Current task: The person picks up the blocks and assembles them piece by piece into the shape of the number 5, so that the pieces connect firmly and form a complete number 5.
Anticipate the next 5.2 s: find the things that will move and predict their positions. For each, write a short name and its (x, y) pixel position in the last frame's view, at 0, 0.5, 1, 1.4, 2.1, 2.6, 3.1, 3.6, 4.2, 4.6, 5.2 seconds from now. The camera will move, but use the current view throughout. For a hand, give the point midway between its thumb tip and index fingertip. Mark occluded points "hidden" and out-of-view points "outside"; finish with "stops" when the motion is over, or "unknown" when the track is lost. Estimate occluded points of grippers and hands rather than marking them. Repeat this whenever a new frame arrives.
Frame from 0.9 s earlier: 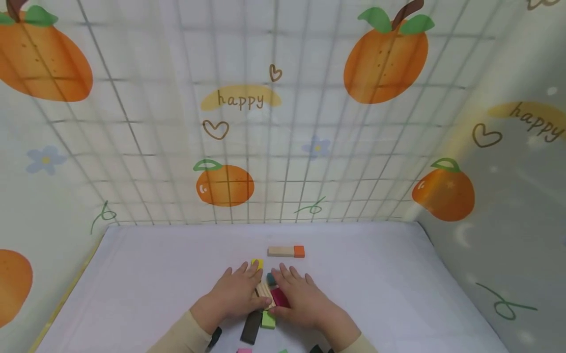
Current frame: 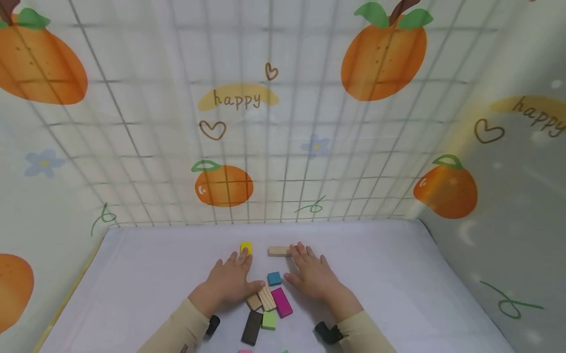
yellow rectangular block: (246, 251) (255, 251) (258, 253) (261, 254) stops
plain long wooden block: (253, 301) (253, 301) (253, 301) hidden hidden hidden hidden hidden hidden (230, 292) (231, 300)
small blue square block: (274, 278) (274, 278) (274, 278) (274, 278) (274, 278) (274, 278) (274, 278) (274, 278) (288, 276) (305, 277) (314, 280)
left hand: (277, 266) (285, 264) (290, 266) (293, 266) (295, 267) (295, 267) (295, 266) (286, 289) (280, 304) (288, 306) (296, 311)

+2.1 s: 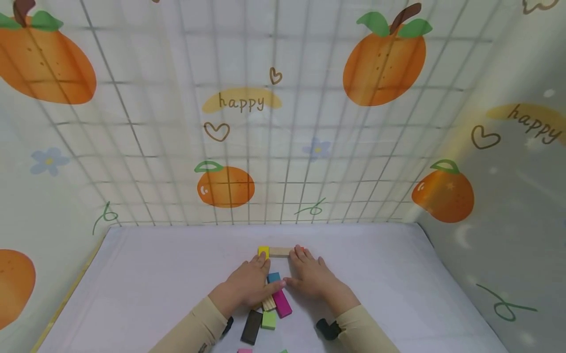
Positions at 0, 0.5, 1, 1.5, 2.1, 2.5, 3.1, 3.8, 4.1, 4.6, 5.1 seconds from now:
striped wood-grain block: (268, 303) (268, 303) (268, 303) (268, 303) (261, 300) (266, 294) (266, 292) (268, 289) (265, 285) (267, 284) (263, 279)
small blue square block: (273, 277) (273, 277) (273, 277) (273, 277) (287, 277) (304, 278) (313, 281) (320, 282) stops
magenta rectangular block: (281, 303) (281, 303) (281, 303) (281, 303) (281, 303) (282, 296) (283, 302) hidden hidden hidden (313, 292)
left hand: (295, 268) (294, 268) (294, 267) (286, 289) (279, 305) (287, 306) (295, 311) (301, 313) (302, 308) (297, 307) (291, 303)

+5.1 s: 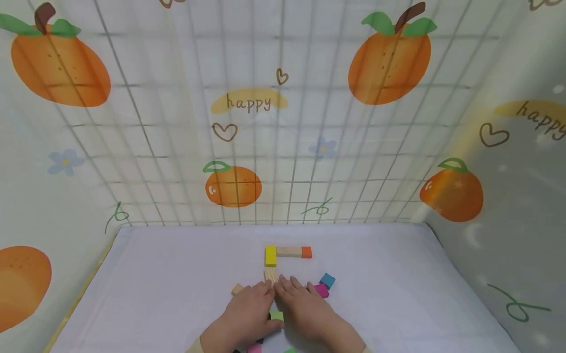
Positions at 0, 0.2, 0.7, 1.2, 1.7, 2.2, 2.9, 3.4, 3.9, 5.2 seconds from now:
plain long wooden block: (240, 291) (240, 291) (240, 291) (240, 291) (240, 291) (240, 291) (240, 291) (240, 291) (248, 296) (293, 293)
magenta rectangular block: (320, 290) (320, 290) (320, 290) (320, 290) (320, 290) (320, 290) (320, 290) (311, 291) (307, 292) hidden

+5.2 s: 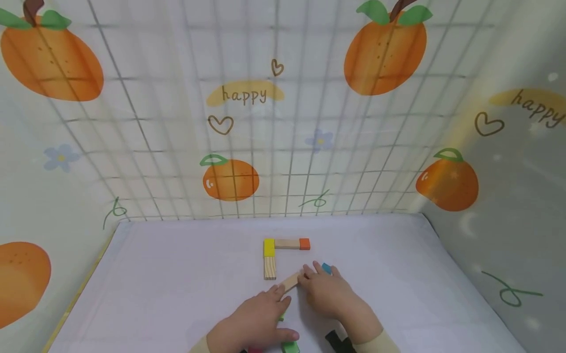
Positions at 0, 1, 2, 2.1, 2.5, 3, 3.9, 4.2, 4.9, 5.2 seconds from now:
magenta rectangular block: hidden hidden hidden hidden (333, 279) (333, 279) (322, 278) stops
right hand: (320, 280) (319, 277) (314, 277) (313, 277) (311, 277) (310, 276) (319, 270) (332, 270) (313, 276) (313, 277)

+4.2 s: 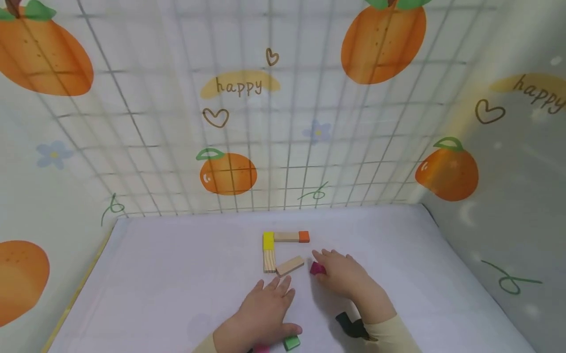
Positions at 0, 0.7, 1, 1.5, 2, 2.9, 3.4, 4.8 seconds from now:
small blue square block: (326, 260) (326, 260) (326, 260) (326, 260) (326, 260) (324, 261) (317, 263) (309, 257)
magenta rectangular block: (318, 270) (319, 270) (320, 270) (321, 271) (318, 272) (296, 314) (292, 319) (292, 320)
left hand: (315, 305) (314, 305) (313, 305) (315, 303) (318, 313) (319, 318) (315, 319) (314, 321)
right hand: (332, 262) (313, 268) (313, 269) (341, 261) (337, 271) (342, 262) (341, 267) (328, 263)

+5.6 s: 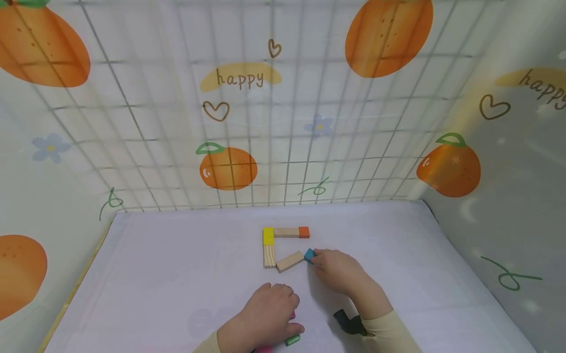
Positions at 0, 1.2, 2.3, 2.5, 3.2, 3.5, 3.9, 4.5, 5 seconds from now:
magenta rectangular block: (293, 315) (302, 297) (324, 281) (326, 277) (321, 275) stops
left hand: (314, 315) (321, 314) (300, 306) (299, 306) (310, 321) (304, 315) (304, 316) (303, 312) (296, 329)
right hand: (330, 259) (316, 288) (343, 285) (343, 283) (340, 275) stops

